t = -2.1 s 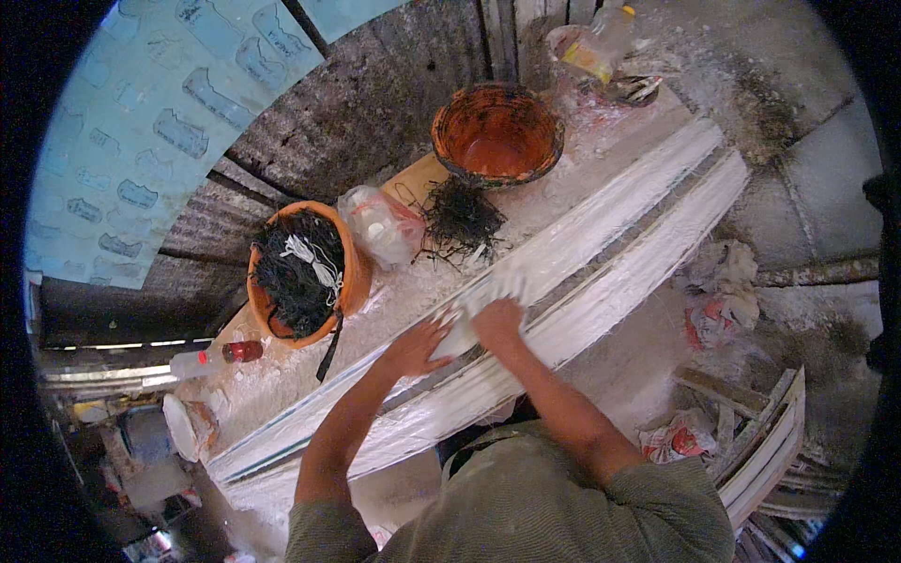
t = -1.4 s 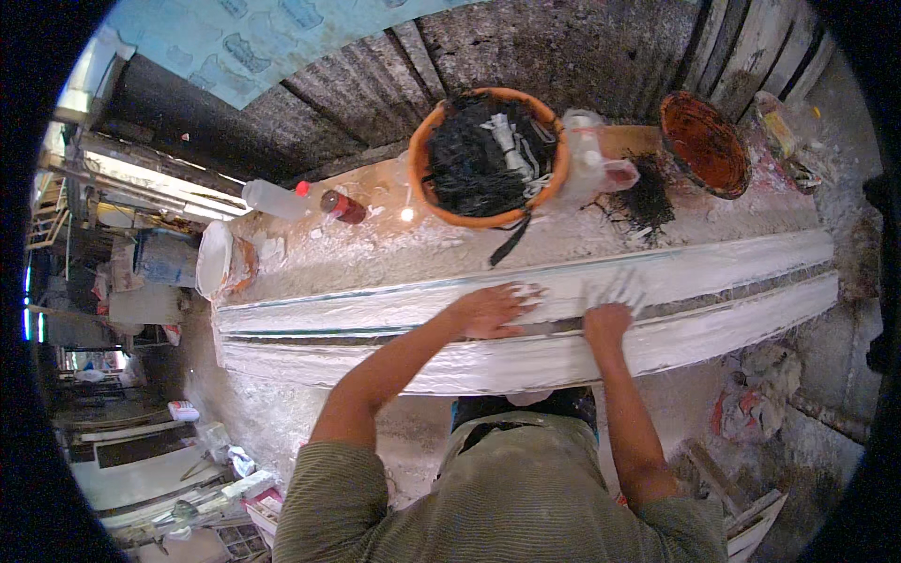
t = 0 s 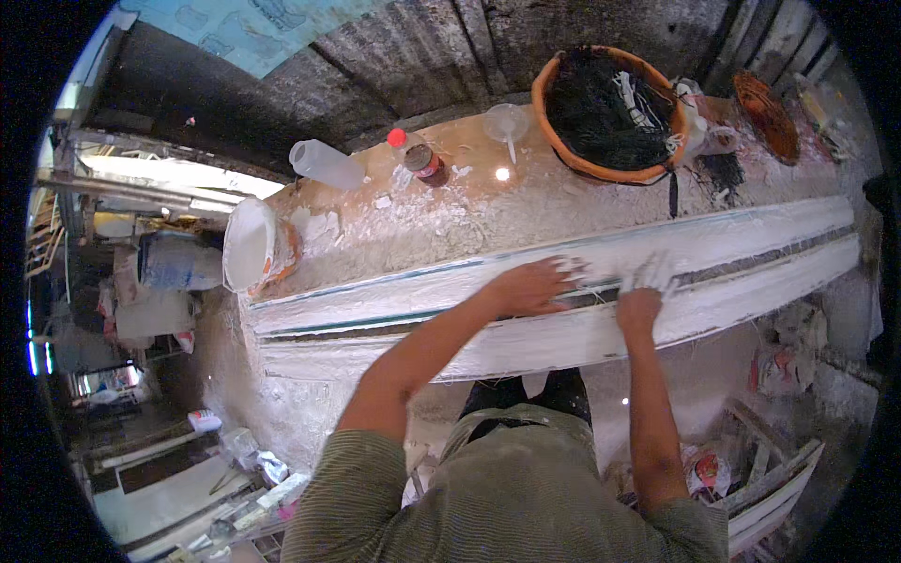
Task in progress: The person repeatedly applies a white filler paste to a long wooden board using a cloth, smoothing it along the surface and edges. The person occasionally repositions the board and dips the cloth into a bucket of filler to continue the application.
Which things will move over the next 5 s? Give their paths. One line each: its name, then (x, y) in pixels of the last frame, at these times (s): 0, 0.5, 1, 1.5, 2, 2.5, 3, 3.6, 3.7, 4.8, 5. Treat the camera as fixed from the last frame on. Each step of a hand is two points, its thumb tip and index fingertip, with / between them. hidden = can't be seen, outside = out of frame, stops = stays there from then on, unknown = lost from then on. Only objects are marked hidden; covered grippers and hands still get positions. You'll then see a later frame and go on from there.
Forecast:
white paste-soaked cloth wad: (645, 276) (491, 298) (545, 294) (720, 255) (738, 248) (765, 249) (785, 219) (756, 231) (709, 242) (791, 215) (739, 232)
left hand: (568, 309)/(584, 277) (372, 328)/(379, 310) (422, 322)/(440, 305) (640, 285)/(653, 266) (681, 268)/(686, 246) (742, 258)/(743, 241) (736, 255)/(737, 230) (649, 288)/(645, 253) (615, 293)/(605, 259) (617, 278)/(594, 250) (637, 274)/(614, 245)
right hand: (632, 274)/(661, 254) (455, 316)/(476, 286) (508, 307)/(520, 309) (697, 261)/(699, 262) (723, 256)/(723, 261) (753, 261)/(751, 260) (774, 223)/(774, 224) (749, 243)/(747, 244) (692, 261)/(692, 262) (776, 221)/(776, 225) (730, 237)/(731, 238)

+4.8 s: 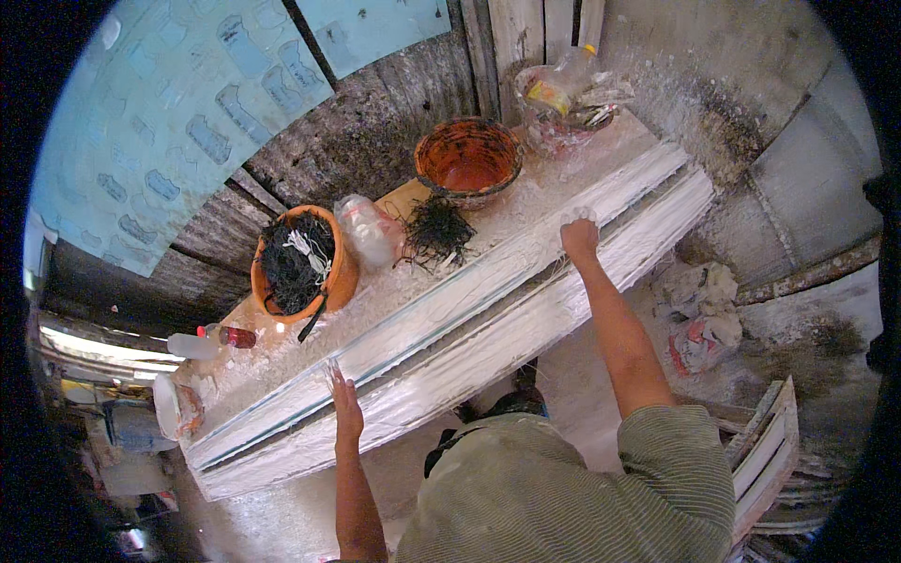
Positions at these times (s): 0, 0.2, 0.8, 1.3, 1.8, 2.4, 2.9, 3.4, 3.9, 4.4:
white paste-soaked cloth wad: (579, 217) (523, 270) (486, 288) (470, 279) (605, 208) (647, 189) (529, 271) (613, 191) (632, 191) (668, 170)
right hand: (558, 235)/(566, 237) (511, 281)/(519, 280) (466, 308)/(482, 296) (459, 302)/(469, 297) (592, 221)/(595, 226) (633, 206)/(635, 208) (506, 285)/(519, 259) (606, 205)/(607, 207) (635, 204)/(637, 206) (663, 182)/(664, 184)

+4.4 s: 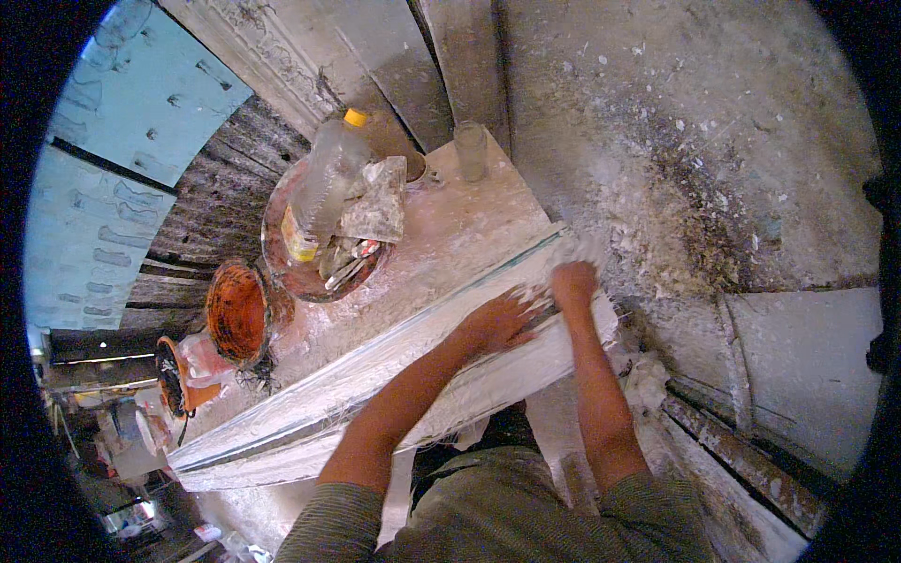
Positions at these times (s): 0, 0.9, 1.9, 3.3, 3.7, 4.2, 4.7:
white paste-soaked cloth wad: (576, 255) (581, 244) (281, 414) (487, 327) (445, 343) (391, 370) (304, 410)
left hand: (532, 335)/(546, 305) (539, 318)/(540, 280) (248, 445)/(244, 427) (386, 387)/(396, 363) (320, 410)/(319, 385) (291, 434)/(282, 409) (282, 446)/(273, 423)
right hand: (558, 277)/(563, 277) (569, 265)/(578, 268) (279, 435)/(284, 418) (464, 344)/(476, 343) (423, 363)/(434, 349) (368, 381)/(376, 352) (297, 432)/(295, 404)

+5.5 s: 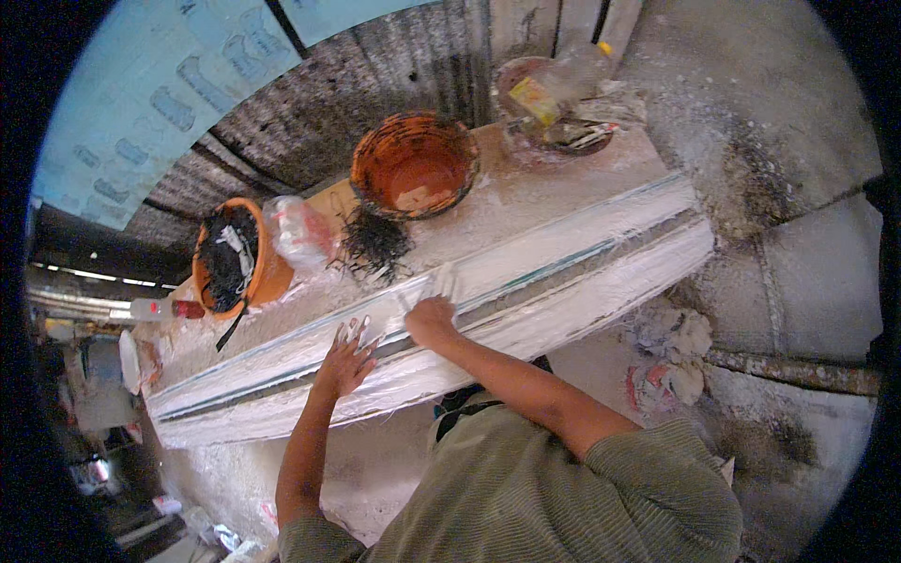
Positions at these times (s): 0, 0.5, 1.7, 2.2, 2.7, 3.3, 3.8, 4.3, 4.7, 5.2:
white paste-soaked cloth wad: (429, 291) (566, 268) (682, 211) (637, 220) (489, 279) (651, 194) (640, 220) (443, 274) (349, 300) (247, 360)
left hand: (377, 360)/(378, 339) (443, 328)/(450, 310) (669, 222)/(667, 212) (595, 247)/(592, 226) (433, 328)/(416, 310) (444, 347)/(420, 337) (459, 411)/(433, 405) (405, 478)/(387, 473) (396, 504)/(385, 503) (357, 533)/(354, 532)
right hand: (421, 322)/(423, 317) (551, 279)/(560, 281) (670, 224)/(670, 226) (627, 223)/(634, 222) (472, 305)/(479, 279) (635, 211)/(637, 212) (630, 232)/(634, 230) (458, 290)/(444, 278) (374, 306)/(374, 300) (261, 365)/(264, 359)

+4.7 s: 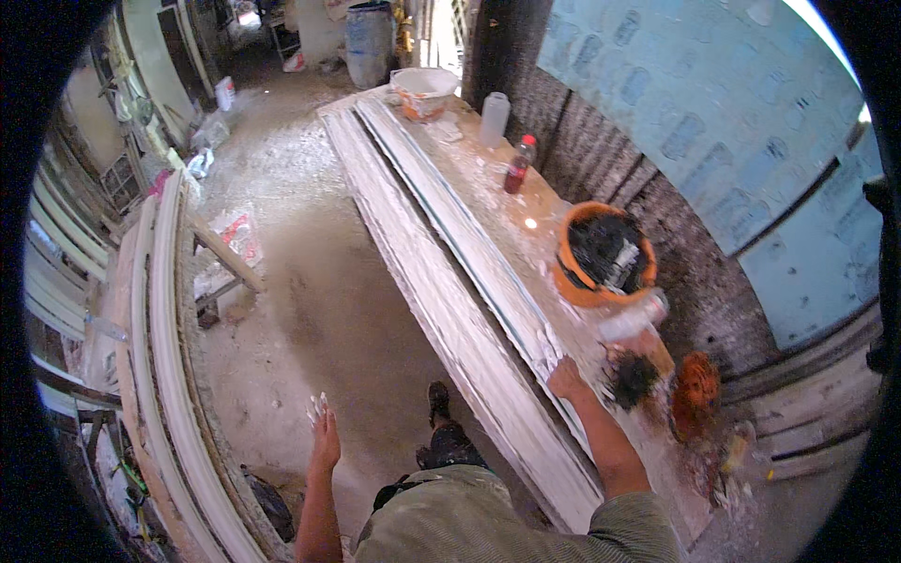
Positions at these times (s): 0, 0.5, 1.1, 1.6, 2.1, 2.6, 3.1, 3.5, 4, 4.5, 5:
white paste-soaked cloth wad: (550, 352) (460, 240) (420, 169) (372, 119) (339, 144) (341, 147) (341, 143) (347, 113) (332, 99) (363, 165) (334, 145)
left hand: (336, 423)/(329, 407) (278, 372)/(274, 364) (273, 223)/(274, 224) (300, 165)/(302, 166) (305, 129)/(307, 131) (316, 136)/(318, 140) (310, 96)/(311, 101) (318, 86)/(322, 89) (329, 83)/(334, 88) (329, 136)/(343, 138) (331, 136)/(342, 140)
right hand: (552, 378)/(554, 375) (461, 259)/(466, 261) (418, 182)/(422, 185) (368, 130)/(371, 133) (330, 147)/(337, 146) (330, 153)/(333, 144) (335, 145)/(340, 140) (340, 119)/(344, 110) (329, 94)/(343, 94) (354, 160)/(356, 169) (320, 140)/(319, 148)

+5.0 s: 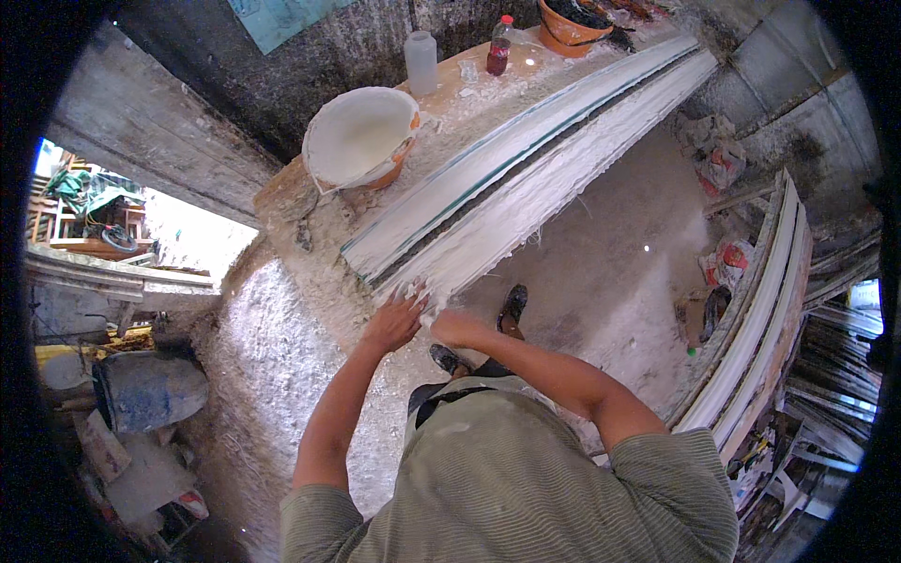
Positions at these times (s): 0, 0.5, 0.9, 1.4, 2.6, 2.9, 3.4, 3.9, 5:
white paste-soaked cloth wad: (438, 305) (449, 310) (457, 285) (423, 315) (600, 160) (566, 191) (466, 288) (566, 193) (650, 133)
left hand: (421, 318)/(424, 295) (409, 324)/(409, 303) (431, 308)/(431, 282) (408, 342)/(410, 324) (569, 199)/(566, 185) (527, 232)/(522, 212) (420, 339)/(418, 315) (522, 242)/(525, 221) (643, 145)/(640, 133)
right hand: (434, 332)/(440, 335) (447, 337)/(453, 338) (459, 301)/(463, 299) (437, 327)/(442, 327) (590, 175)/(593, 180) (552, 209)/(558, 212) (440, 312)/(450, 276) (548, 211)/(553, 212) (641, 143)/(643, 146)

